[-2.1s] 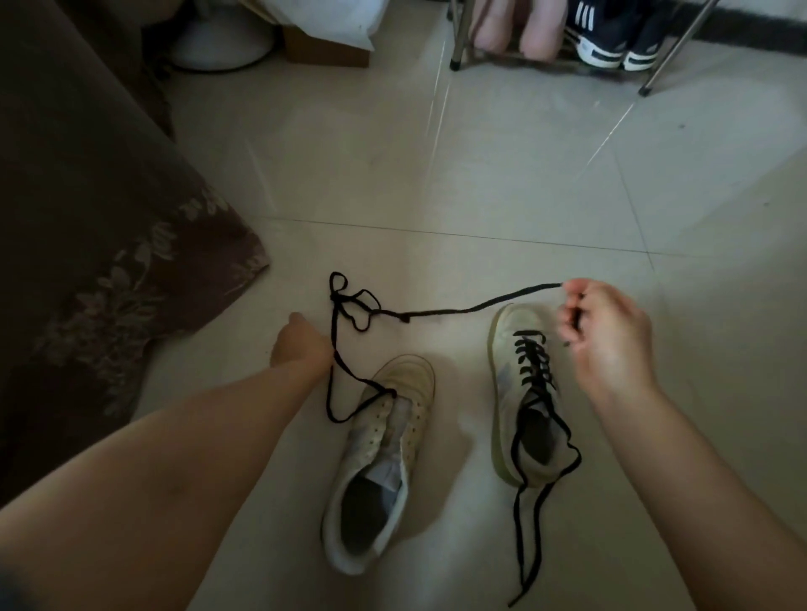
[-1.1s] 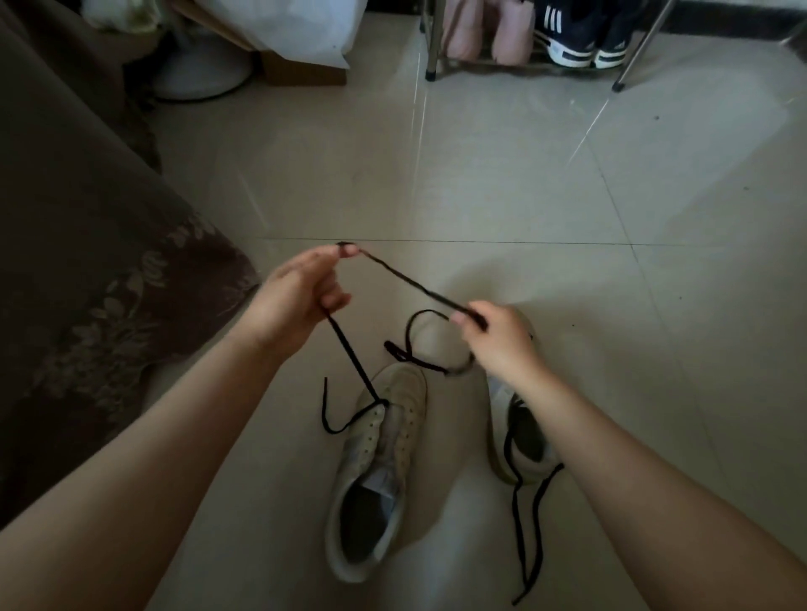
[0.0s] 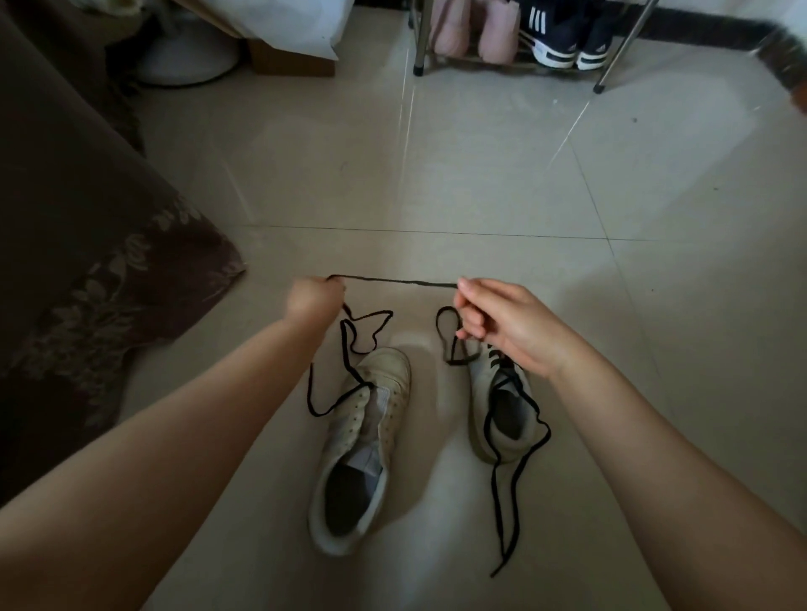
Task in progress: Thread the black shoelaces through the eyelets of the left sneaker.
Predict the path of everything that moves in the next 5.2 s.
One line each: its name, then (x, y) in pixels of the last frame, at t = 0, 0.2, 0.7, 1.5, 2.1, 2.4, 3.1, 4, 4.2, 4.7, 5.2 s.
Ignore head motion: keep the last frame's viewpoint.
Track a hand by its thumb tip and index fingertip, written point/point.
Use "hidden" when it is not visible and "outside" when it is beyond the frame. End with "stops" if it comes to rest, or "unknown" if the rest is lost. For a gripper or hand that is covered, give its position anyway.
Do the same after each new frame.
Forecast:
white sneaker, mostly unlaced: (359, 450) (359, 450) (359, 450) (359, 450) (359, 450) (373, 456) (385, 450) (373, 425) stops
black shoelace: (385, 281) (362, 306) (381, 293) (389, 314) (388, 329) (384, 333) (387, 331) (380, 337) (379, 337) (376, 345) (375, 345)
left hand: (336, 281)/(341, 294) (321, 302)/(300, 280) (310, 287)/(309, 287) (417, 316)/(444, 319) (387, 358)/(372, 362) (380, 398)/(383, 392) (400, 383)/(403, 377) (305, 386)/(309, 386) (329, 368)/(335, 371) (308, 375)/(312, 360) (321, 388)/(318, 390)
right hand: (456, 285)/(450, 308) (453, 287)/(441, 306) (470, 296)/(467, 319) (406, 372)/(401, 364) (414, 380)/(413, 379) (404, 383)/(404, 379) (407, 385)/(415, 387) (400, 380)/(410, 356) (398, 380)/(408, 350) (405, 378)/(411, 343) (398, 380)/(406, 353)

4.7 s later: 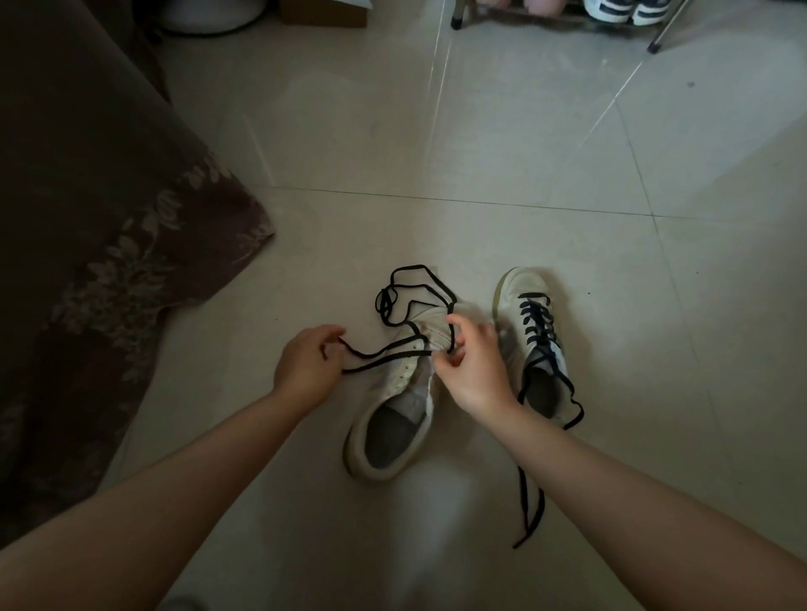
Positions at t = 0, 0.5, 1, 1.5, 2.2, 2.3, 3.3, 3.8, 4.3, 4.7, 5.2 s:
white sneaker, mostly unlaced: (403, 393) (400, 396) (413, 395) (413, 395) (413, 395) (413, 395) (397, 411) (410, 408) (408, 403) (408, 403) (428, 413)
black shoelace: (406, 315) (405, 315) (420, 302) (450, 319) (471, 317) (474, 312) (417, 307) (412, 334) (442, 321) (418, 291) (424, 316)
left hand: (337, 341)/(340, 326) (349, 355)/(347, 357) (435, 320)/(456, 342) (449, 259)/(455, 303) (479, 226)/(473, 273) (466, 280)/(452, 274) (426, 353)/(359, 330) (422, 347)/(374, 321) (409, 313)/(408, 281) (417, 233)/(426, 207) (450, 428)/(421, 340)
right hand: (436, 349)/(444, 314) (429, 351)/(437, 324) (444, 321)/(443, 286) (463, 279)/(445, 256) (464, 278)/(462, 309) (477, 265)/(463, 305) (442, 350)/(459, 372) (452, 292)/(468, 322) (455, 331)/(465, 351) (422, 360)/(440, 366) (443, 374)/(444, 382)

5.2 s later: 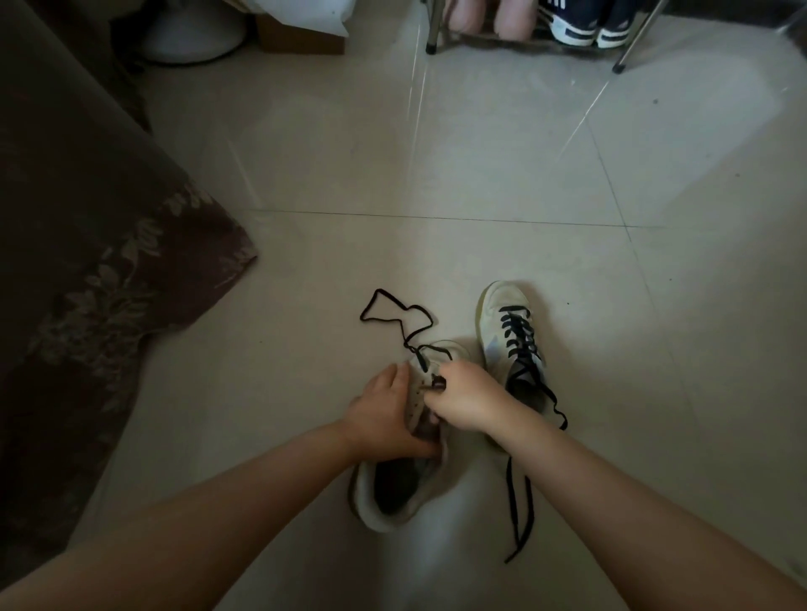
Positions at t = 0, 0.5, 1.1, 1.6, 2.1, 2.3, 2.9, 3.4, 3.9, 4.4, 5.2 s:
white sneaker, mostly unlaced: (414, 431) (398, 444) (394, 415) (393, 418) (388, 403) (389, 405) (382, 388) (388, 408) (399, 410) stops
black shoelace: (406, 334) (381, 337) (392, 352) (394, 355) (418, 420) (427, 427) (379, 406) (398, 371) (445, 294) (440, 296) (440, 320)
left hand: (436, 445)/(405, 358) (412, 388)/(367, 341) (404, 371)/(357, 331) (403, 378)/(362, 336) (387, 366)/(349, 319) (395, 374)/(349, 321) (368, 351)/(347, 324) (385, 357)/(355, 333) (414, 297)/(406, 305) (429, 292)/(437, 303) (414, 301)/(405, 291)
right hand: (427, 391)/(429, 399) (402, 382)/(416, 385) (417, 385)/(435, 403) (421, 328)/(428, 352) (388, 361)/(400, 390) (389, 387)/(411, 407) (351, 399)/(395, 425) (369, 374)/(405, 400) (459, 271)/(463, 239) (434, 270)/(404, 302) (460, 282)/(437, 288)

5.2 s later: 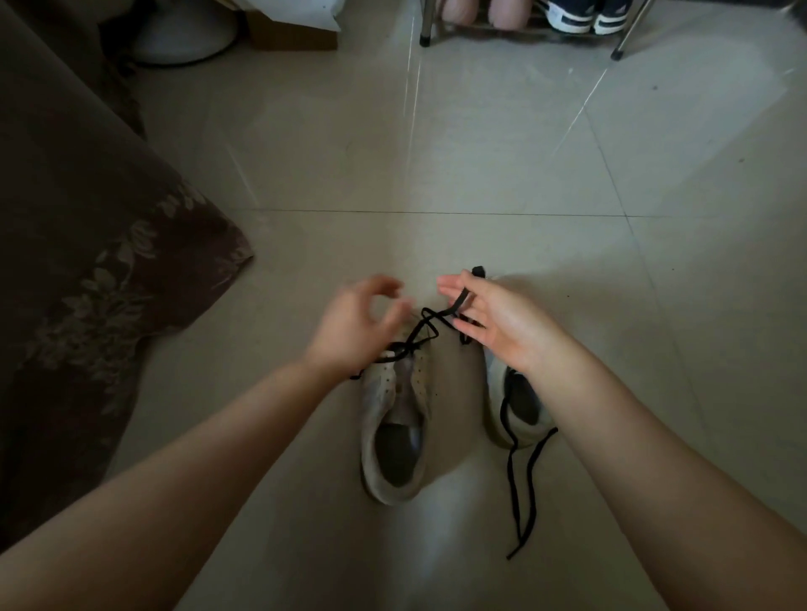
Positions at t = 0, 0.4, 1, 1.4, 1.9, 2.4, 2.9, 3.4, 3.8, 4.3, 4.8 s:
black shoelace: (435, 316) (442, 312) (409, 336) (436, 309) (426, 322) (427, 323) (434, 327) (417, 347) (413, 341) (407, 350) (417, 348)
left hand: (409, 298)/(400, 288) (456, 303)/(455, 304) (388, 310)/(390, 324) (417, 259)/(424, 258) (403, 363)/(409, 359) (411, 364)/(413, 357) (406, 358)/(409, 358) (294, 360)/(292, 358) (347, 376)/(348, 373) (329, 358)/(325, 370) (398, 356)/(394, 339)
right hand: (455, 277)/(431, 283) (437, 277)/(413, 280) (443, 276)/(443, 282) (430, 341)/(439, 359) (437, 352)/(437, 343) (431, 352)/(433, 342) (413, 354)/(431, 345) (430, 358)/(432, 354) (421, 357)/(435, 355) (429, 357)/(441, 357) (428, 359)/(434, 356)

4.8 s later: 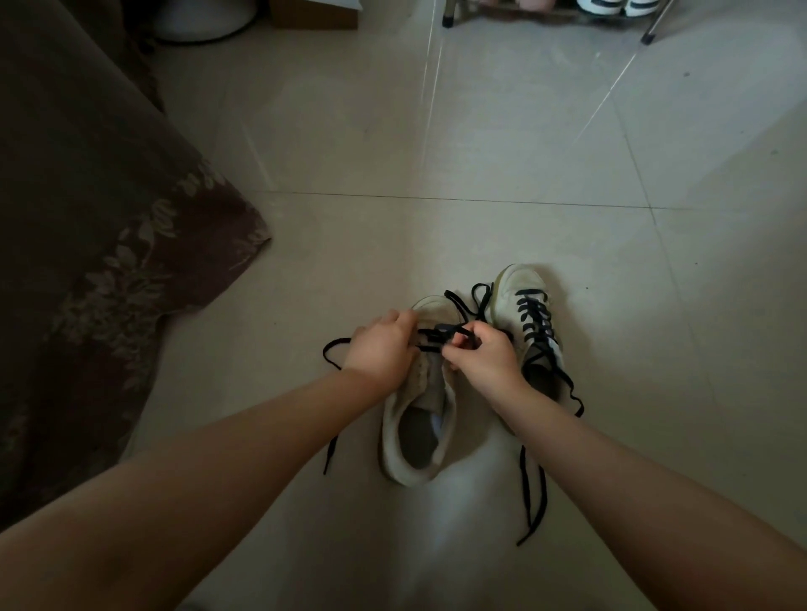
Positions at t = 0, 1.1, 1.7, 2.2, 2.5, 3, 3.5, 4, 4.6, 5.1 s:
white sneaker, mostly unlaced: (420, 392) (421, 391) (432, 404) (427, 405) stops
black shoelace: (435, 334) (416, 340) (445, 339) (438, 347) (424, 334) (438, 346) (447, 342) (439, 342) (431, 342) (403, 299)
left hand: (415, 341)/(412, 325) (325, 342)/(319, 330) (426, 371)/(421, 368) (441, 313)/(430, 323) (389, 296)/(395, 320) (411, 251)/(447, 273) (438, 339)/(439, 333) (431, 329)/(428, 336) (385, 319)/(382, 316) (409, 350)/(403, 346)
right hand: (446, 346)/(452, 343) (466, 337)/(454, 312) (448, 275)/(450, 262) (414, 272)/(408, 275) (470, 258)/(471, 251) (435, 252)/(413, 277) (476, 238)/(451, 250) (458, 228)/(435, 244) (441, 324)/(436, 326) (426, 353)/(424, 347)

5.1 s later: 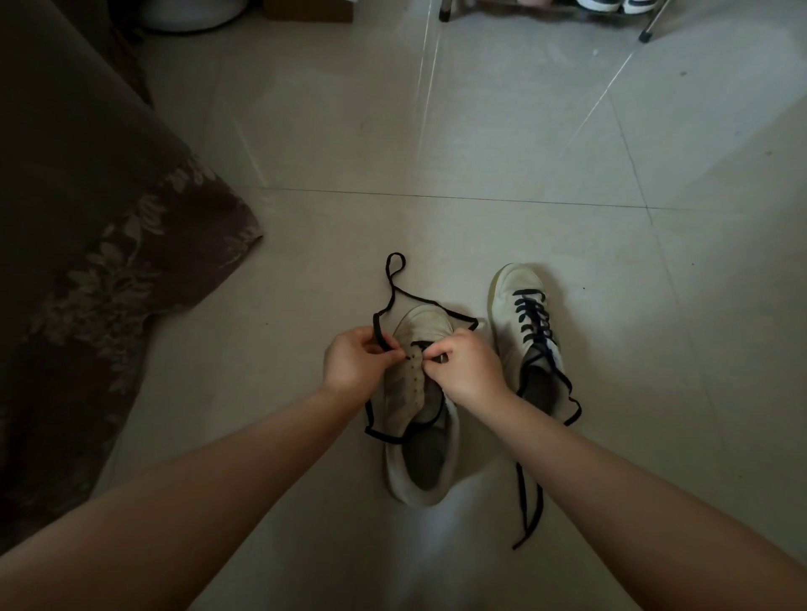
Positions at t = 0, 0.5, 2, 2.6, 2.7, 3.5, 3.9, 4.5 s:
white sneaker, mostly unlaced: (420, 408) (416, 406) (425, 399) (438, 417) (435, 420) (382, 404) (374, 399) (374, 394)
black shoelace: (397, 300) (400, 302) (425, 347) (439, 360) (439, 359) (411, 343) (401, 348) (395, 335)
left hand: (403, 352)/(398, 348) (411, 345)/(406, 345) (412, 296)/(413, 278) (450, 375)/(425, 337) (440, 376)/(427, 331) (387, 354)/(388, 320) (375, 345)/(366, 313) (374, 344)/(365, 313)
right hand: (420, 355)/(419, 349) (416, 355)/(416, 342) (456, 358)/(461, 378) (454, 323)/(459, 341) (447, 324)/(458, 344) (503, 302)/(491, 318) (465, 310)/(494, 330) (495, 299)/(473, 308)

